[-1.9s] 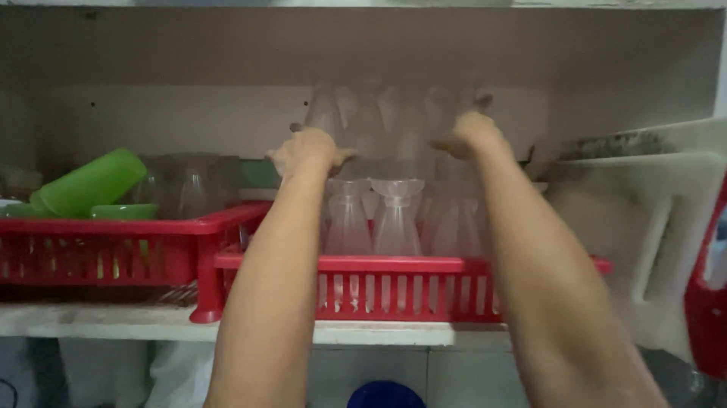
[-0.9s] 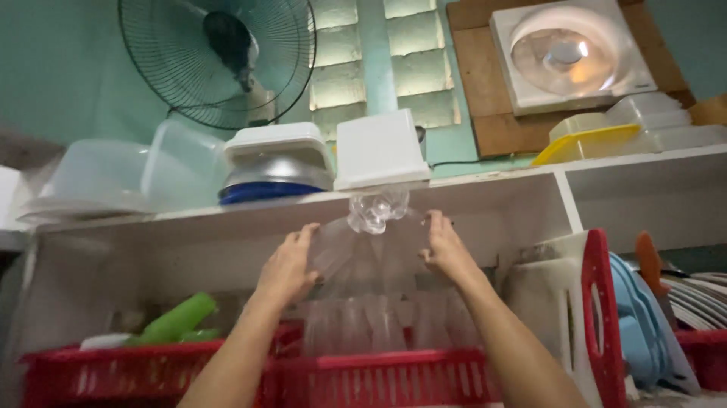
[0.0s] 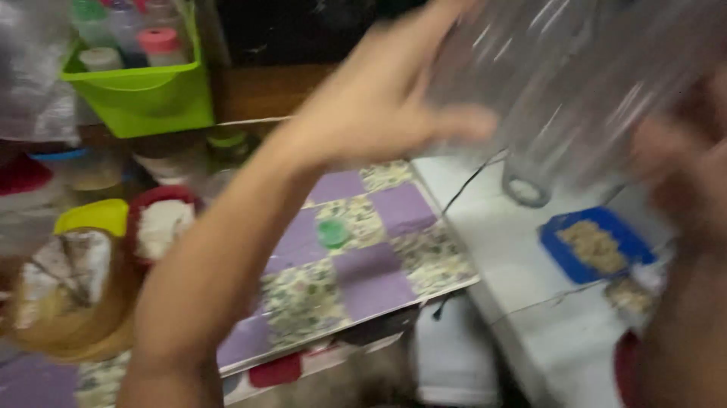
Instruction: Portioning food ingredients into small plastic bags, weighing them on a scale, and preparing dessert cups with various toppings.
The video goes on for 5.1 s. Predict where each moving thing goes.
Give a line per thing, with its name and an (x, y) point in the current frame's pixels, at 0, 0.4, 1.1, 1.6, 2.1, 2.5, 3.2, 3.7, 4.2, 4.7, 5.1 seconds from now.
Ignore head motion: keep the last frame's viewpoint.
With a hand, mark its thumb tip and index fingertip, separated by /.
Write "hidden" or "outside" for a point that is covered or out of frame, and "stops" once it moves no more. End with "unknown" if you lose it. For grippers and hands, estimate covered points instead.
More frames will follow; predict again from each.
clear fluted sundae glass: (488, 68) (333, 169) (336, 172) hidden hidden hidden hidden (325, 171) stops
clear fluted sundae glass: (602, 102) (415, 203) (391, 191) hidden hidden hidden hidden (392, 190) stops
clear fluted sundae glass: hidden hidden hidden hidden hidden hidden outside (454, 220) (437, 222) stops
small clear plastic cup: (332, 233) (332, 233) (332, 233) (332, 233) (332, 233) (332, 233) (332, 233) (332, 233) (332, 233) (327, 239) (367, 255)
small clear round lid: (332, 230) (332, 230) (332, 230) (332, 230) (332, 230) (332, 230) (332, 230) (332, 230) (332, 230) (326, 235) (369, 249)
left hand: (483, 141)/(477, 28) (302, 166)/(347, 165) (314, 169)/(337, 159) (425, 179)/(444, 177) unknown
right hand: (615, 161)/(621, 123) (435, 205)/(403, 198) (421, 208)/(384, 213) (671, 230)/(645, 218) unknown

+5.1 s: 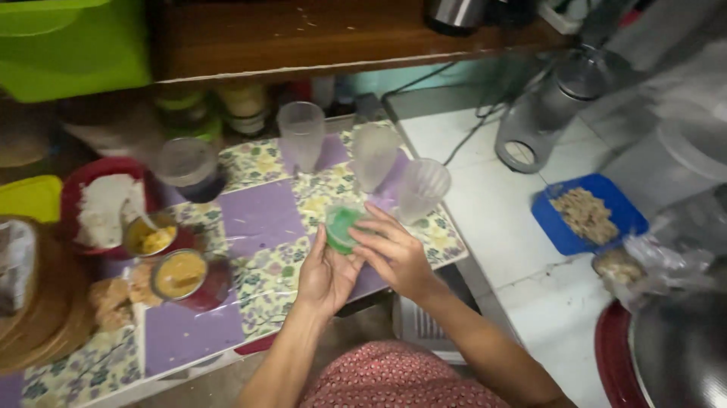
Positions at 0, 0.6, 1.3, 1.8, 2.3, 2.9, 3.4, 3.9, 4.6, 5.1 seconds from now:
small clear plastic cup: (344, 229) (384, 230) (429, 171) (501, 208) (578, 235) hidden hidden hidden hidden hidden
small clear round lid: (345, 223) (402, 204) (477, 163) (545, 224) (637, 248) hidden hidden hidden hidden hidden
left hand: (318, 227)/(344, 214) (357, 214)/(388, 212) (438, 177)/(439, 141) (501, 191)/(494, 186) (459, 223)/(462, 228) (482, 292)/(485, 293) (253, 345)/(256, 335) outside outside outside
right hand: (357, 253)/(353, 232) (417, 209)/(409, 209) (502, 158)/(485, 145) (538, 238)/(537, 228) (647, 266)/(633, 264) (508, 310)/(502, 277) (308, 322)/(287, 302) (76, 229)/(76, 219) outside outside

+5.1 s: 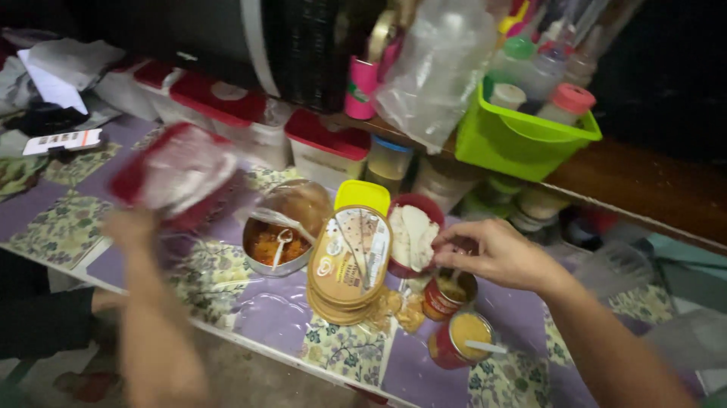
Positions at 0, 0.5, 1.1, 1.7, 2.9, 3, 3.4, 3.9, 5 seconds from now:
red square tub with bag of shredded coconut: (174, 176) (392, 271) outside outside (571, 402) (574, 400) (583, 386) (577, 385) (583, 382)
metal tongs: (226, 193) (226, 193) (226, 193) outside outside outside outside outside outside
right hand: (441, 261)/(437, 248) (556, 373)/(542, 271) (649, 394)/(624, 355) outside outside outside outside outside outside

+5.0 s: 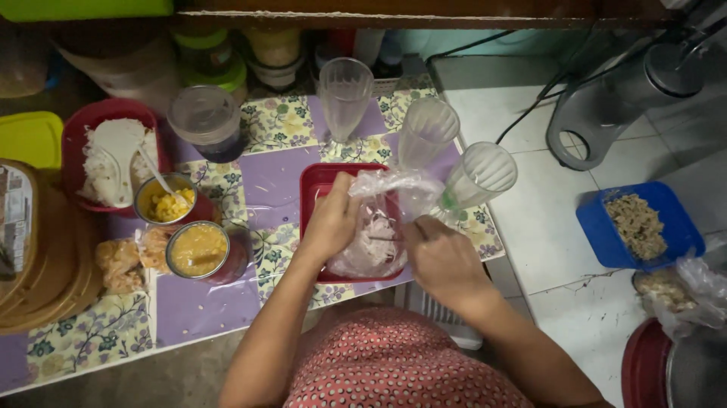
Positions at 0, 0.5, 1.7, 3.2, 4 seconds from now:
metal tongs: (395, 239) (389, 249) (532, 171) (372, 237) (478, 195)
left hand: (358, 199)/(351, 186) (350, 204)/(340, 191) (349, 195)/(343, 182) (341, 235)/(330, 187) (334, 225)/(326, 189)
right hand: (414, 245)/(411, 232) (403, 263)/(405, 250) (552, 189)/(553, 182) (387, 242)/(390, 236) (508, 214)/(509, 203)

